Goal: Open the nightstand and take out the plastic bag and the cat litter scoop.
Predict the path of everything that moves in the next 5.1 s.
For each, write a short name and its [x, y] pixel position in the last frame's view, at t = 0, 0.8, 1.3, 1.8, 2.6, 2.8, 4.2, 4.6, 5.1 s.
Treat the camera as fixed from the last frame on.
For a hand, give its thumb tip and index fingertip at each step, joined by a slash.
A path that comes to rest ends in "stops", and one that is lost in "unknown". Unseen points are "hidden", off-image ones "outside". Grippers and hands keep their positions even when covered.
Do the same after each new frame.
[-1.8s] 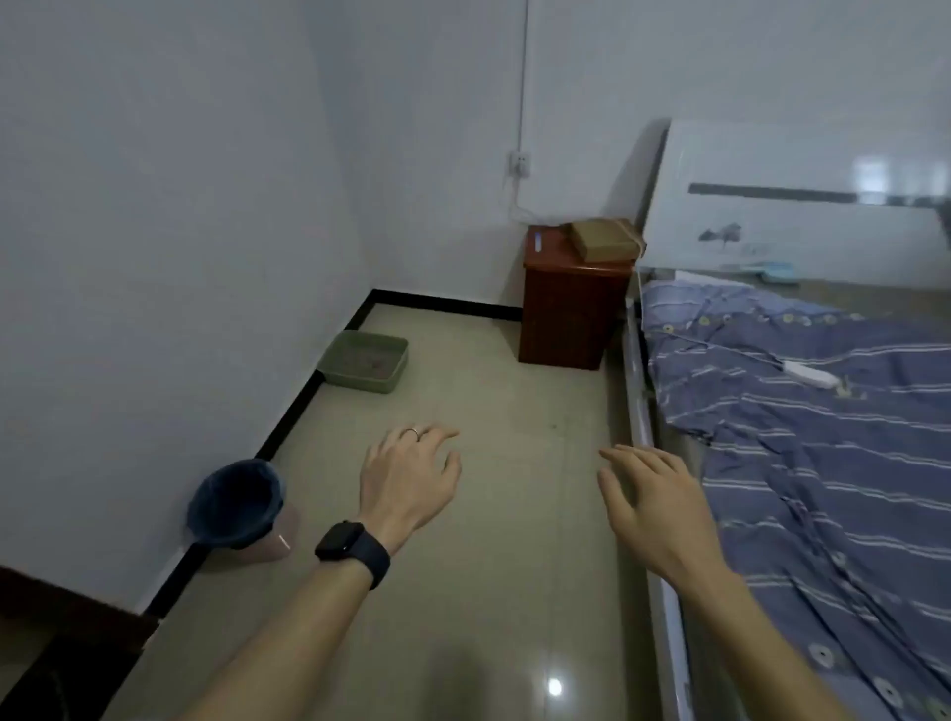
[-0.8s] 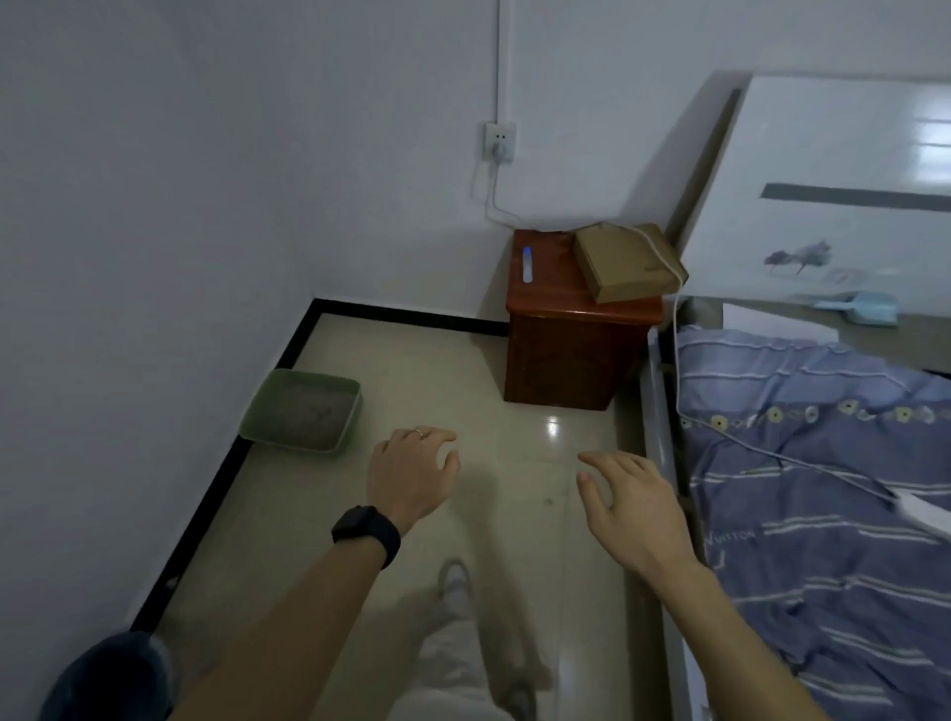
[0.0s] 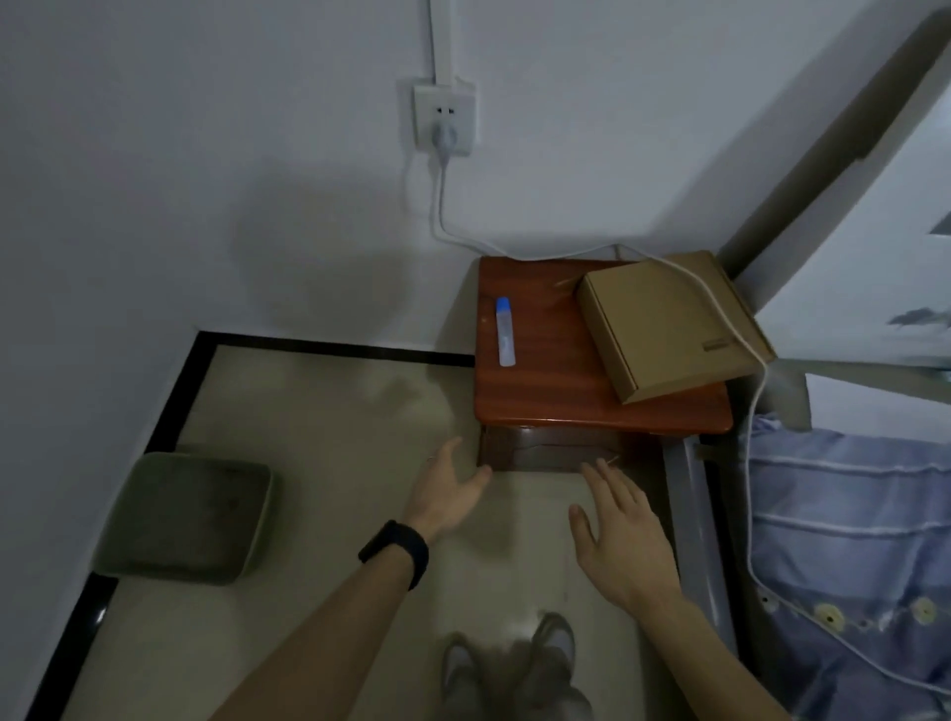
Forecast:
reddish wooden nightstand door: [547, 456] [547, 456] [547, 456] [547, 456] [560, 450] [562, 449] [590, 502] [631, 527] [649, 520]
left hand: [489, 466]/[459, 431] [514, 441]/[485, 416] [505, 430]/[489, 419] [512, 451]/[492, 425] [501, 444]/[493, 449] [499, 457]/[493, 463] [570, 471]/[579, 439] [512, 439]/[562, 420] [555, 456]/[556, 423]
right hand: [574, 504]/[588, 458] [567, 466]/[580, 417] [563, 473]/[582, 420] [556, 474]/[581, 424] [549, 432]/[579, 414] [552, 440]/[579, 419] [618, 530]/[650, 495] [649, 540]/[664, 493] [674, 545]/[679, 500]

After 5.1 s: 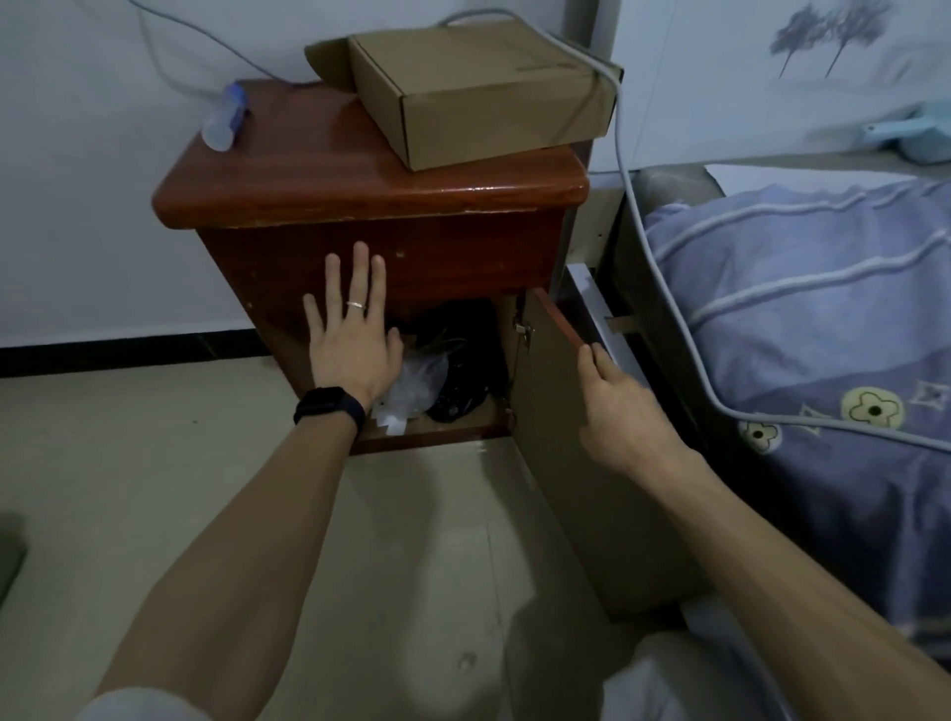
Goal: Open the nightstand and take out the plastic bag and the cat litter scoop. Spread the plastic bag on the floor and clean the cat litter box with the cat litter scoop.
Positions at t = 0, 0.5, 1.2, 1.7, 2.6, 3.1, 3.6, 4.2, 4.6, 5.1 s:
reddish wooden nightstand door: [594, 476] [594, 437] [594, 437] [594, 437] [594, 437] [594, 437] [594, 437] hidden hidden hidden
clear plastic bag with red print: [418, 381] [418, 381] [418, 381] [384, 403] [336, 433] [337, 427] [293, 470] outside outside outside
white slotted cat litter scoop: hidden hidden [372, 354] [372, 354] [382, 365] [397, 356] [352, 418] [97, 651] outside outside
left hand: [393, 334]/[371, 262] [383, 375]/[370, 325] [339, 453]/[314, 403] [360, 424]/[354, 412] [306, 461]/[310, 449] [305, 452]/[313, 438] [258, 507]/[263, 485] outside outside outside
right hand: [599, 415]/[587, 339] [483, 456]/[487, 392] [404, 416]/[431, 381] [400, 430]/[402, 433] [399, 393]/[416, 384] [401, 380]/[410, 395] [378, 462]/[375, 461] [179, 690]/[152, 691] outside outside

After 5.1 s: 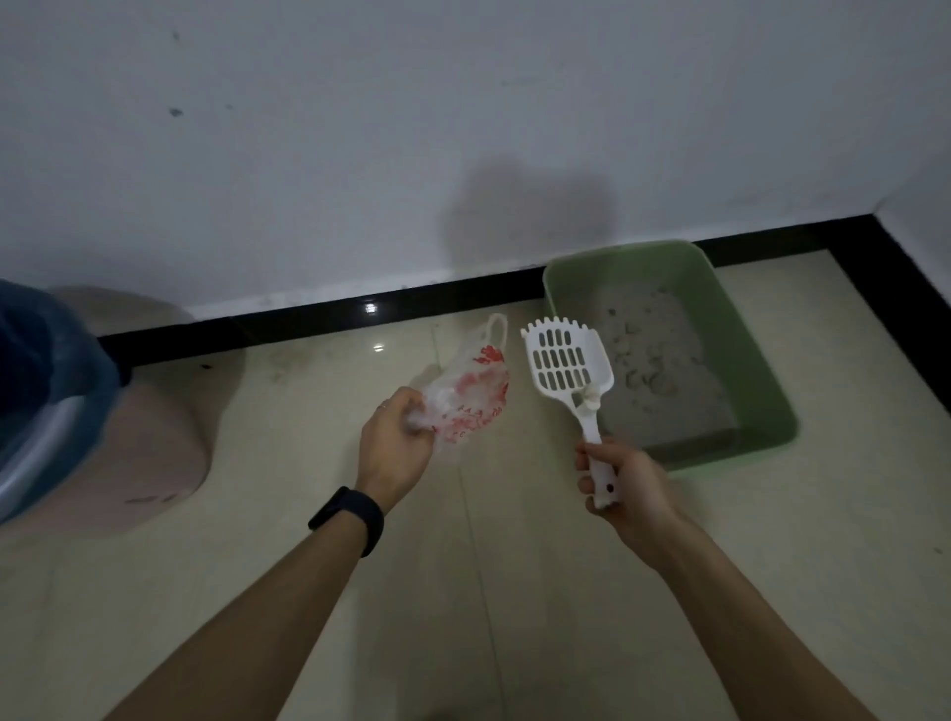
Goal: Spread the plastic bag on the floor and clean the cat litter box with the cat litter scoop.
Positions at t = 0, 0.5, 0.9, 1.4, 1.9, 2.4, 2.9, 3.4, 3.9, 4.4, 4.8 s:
clear plastic bag with red print: [467, 395] [447, 355] [412, 410] [423, 440] [416, 406] [414, 419] [425, 431] [435, 435] [421, 449] [435, 460] [409, 465]
white slotted cat litter scoop: [575, 382] [524, 334] [488, 385] stops
left hand: [427, 421]/[431, 413] [419, 378]/[416, 379] [380, 444]/[377, 437] [378, 472]/[382, 457] [390, 419]/[385, 432] [408, 434]/[394, 426] [348, 444]/[344, 441] [381, 463]/[374, 426] [349, 440]/[361, 421] [384, 446]/[384, 445] [351, 437]/[359, 449]
right hand: [581, 452]/[575, 451] [531, 375]/[531, 383] [500, 424]/[500, 433] [471, 400]/[489, 387] [447, 414]/[445, 408] [450, 417]/[469, 387] [486, 399]/[478, 404] [475, 389]/[480, 403] [465, 402]/[472, 417] [456, 413]/[467, 407] [460, 429]/[456, 429]

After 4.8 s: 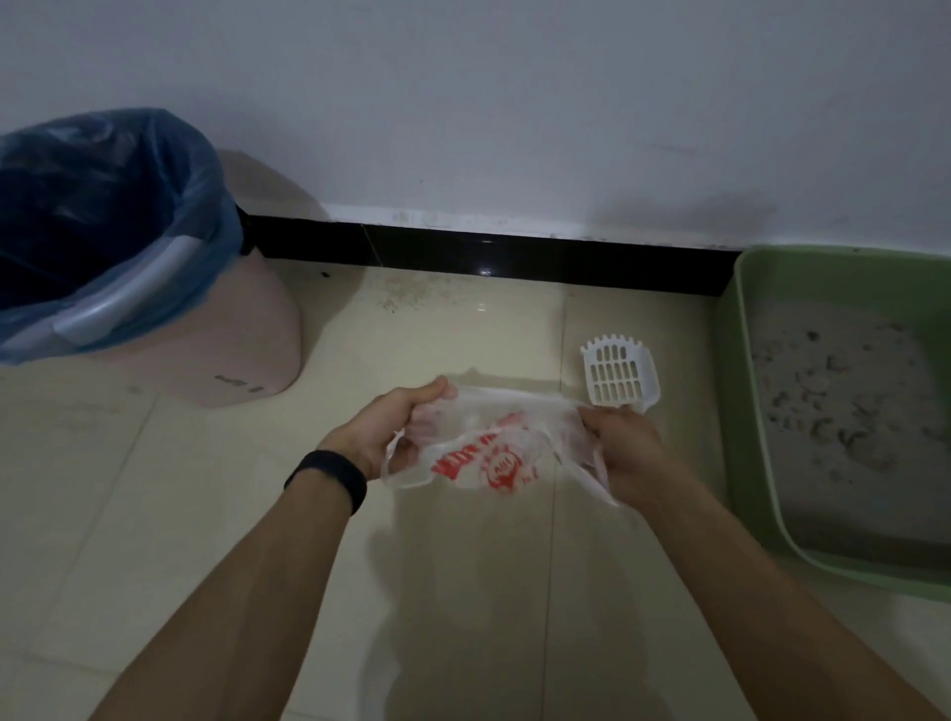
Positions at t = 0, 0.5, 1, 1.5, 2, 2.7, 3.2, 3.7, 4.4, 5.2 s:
clear plastic bag with red print: [498, 442] [494, 438] [508, 427] [490, 422] [487, 411] [439, 405] stops
white slotted cat litter scoop: [623, 384] [623, 384] [623, 384] [623, 384] [623, 384] [820, 338] outside [865, 393] [923, 409] [814, 375]
left hand: [452, 383]/[456, 400] [420, 374]/[426, 393] [486, 427]/[493, 408] [467, 411]/[463, 392] [475, 422]/[476, 384] [642, 383]/[631, 339] [805, 431]/[784, 364] [812, 439]/[784, 367] [802, 445]/[782, 376] [628, 413]/[617, 352]
right hand: [579, 417]/[575, 415] [543, 393]/[550, 402] [521, 431]/[522, 402] [488, 406]/[502, 386] [515, 381]/[529, 341] [811, 391]/[803, 421] outside [919, 407]/[903, 417] outside [859, 438]/[849, 484]

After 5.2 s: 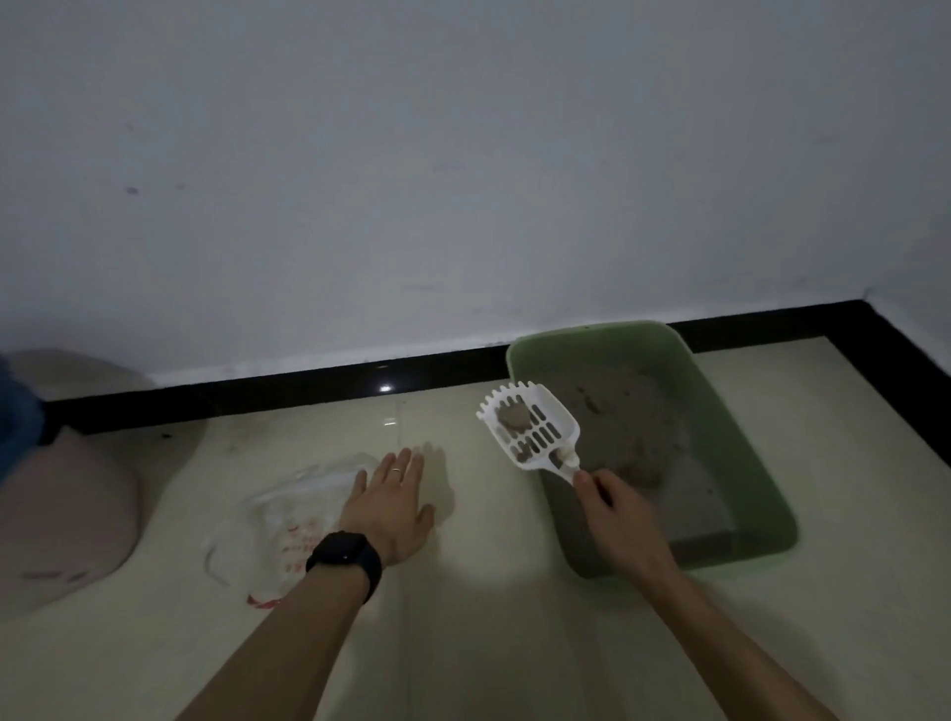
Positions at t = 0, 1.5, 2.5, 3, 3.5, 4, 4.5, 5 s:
clear plastic bag with red print: [294, 531] [331, 522] [317, 529] stops
white slotted cat litter scoop: [536, 433] [330, 516] [708, 491] [660, 468] [632, 448] [645, 442] [561, 443] [406, 474]
left hand: [431, 498]/[418, 447] [235, 576]/[226, 527] [568, 491]/[544, 437] [565, 505]/[542, 442] [572, 506]/[546, 443] [562, 502]/[542, 446] [440, 492]/[432, 438] [257, 562]/[235, 508]
right hand: [580, 472]/[587, 509] [410, 549]/[404, 535] [754, 503]/[774, 535] [693, 481]/[705, 493] [664, 477]/[661, 501] [677, 486]/[676, 520] [601, 485]/[600, 518] [450, 504]/[444, 532]

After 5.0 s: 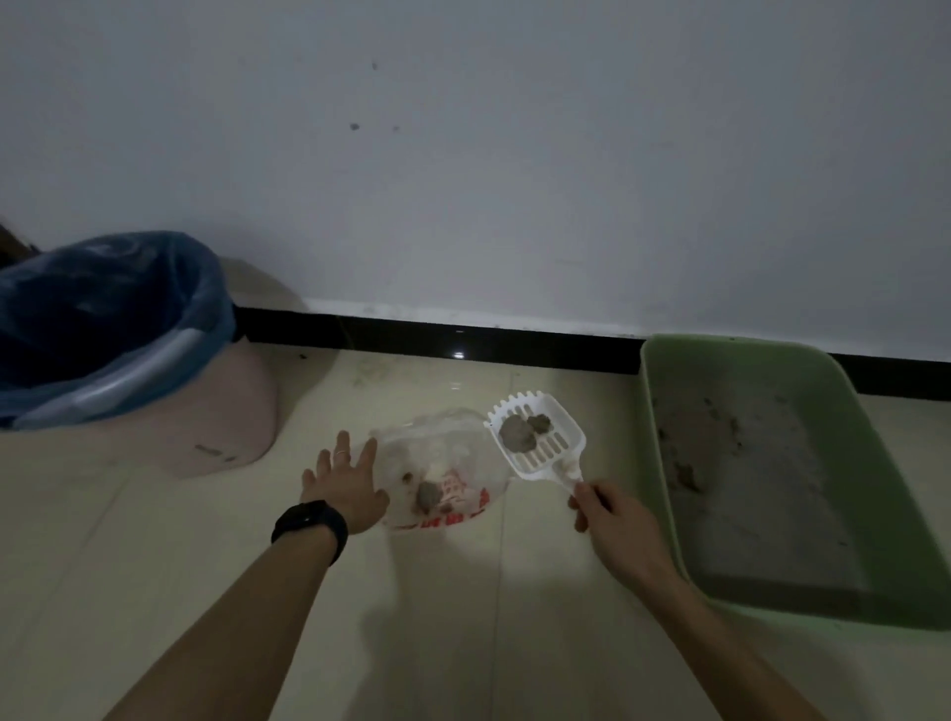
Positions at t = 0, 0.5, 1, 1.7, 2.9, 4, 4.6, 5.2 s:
white slotted cat litter scoop: [544, 443] [459, 471] [469, 458] [795, 530] [784, 480] [511, 440] [453, 465] [518, 451]
left hand: [383, 488]/[369, 435] [361, 508]/[358, 438] [378, 509]/[375, 437] [668, 497]/[649, 439] [686, 513]/[667, 453] [375, 486]/[361, 440] [367, 496]/[365, 435] [431, 473]/[415, 419]
right hand: [583, 483]/[572, 508] [496, 504]/[507, 506] [527, 493]/[518, 484] [833, 556]/[860, 603] [829, 539]/[814, 561] [549, 480]/[535, 499] [509, 526]/[503, 508] [562, 491]/[552, 512]

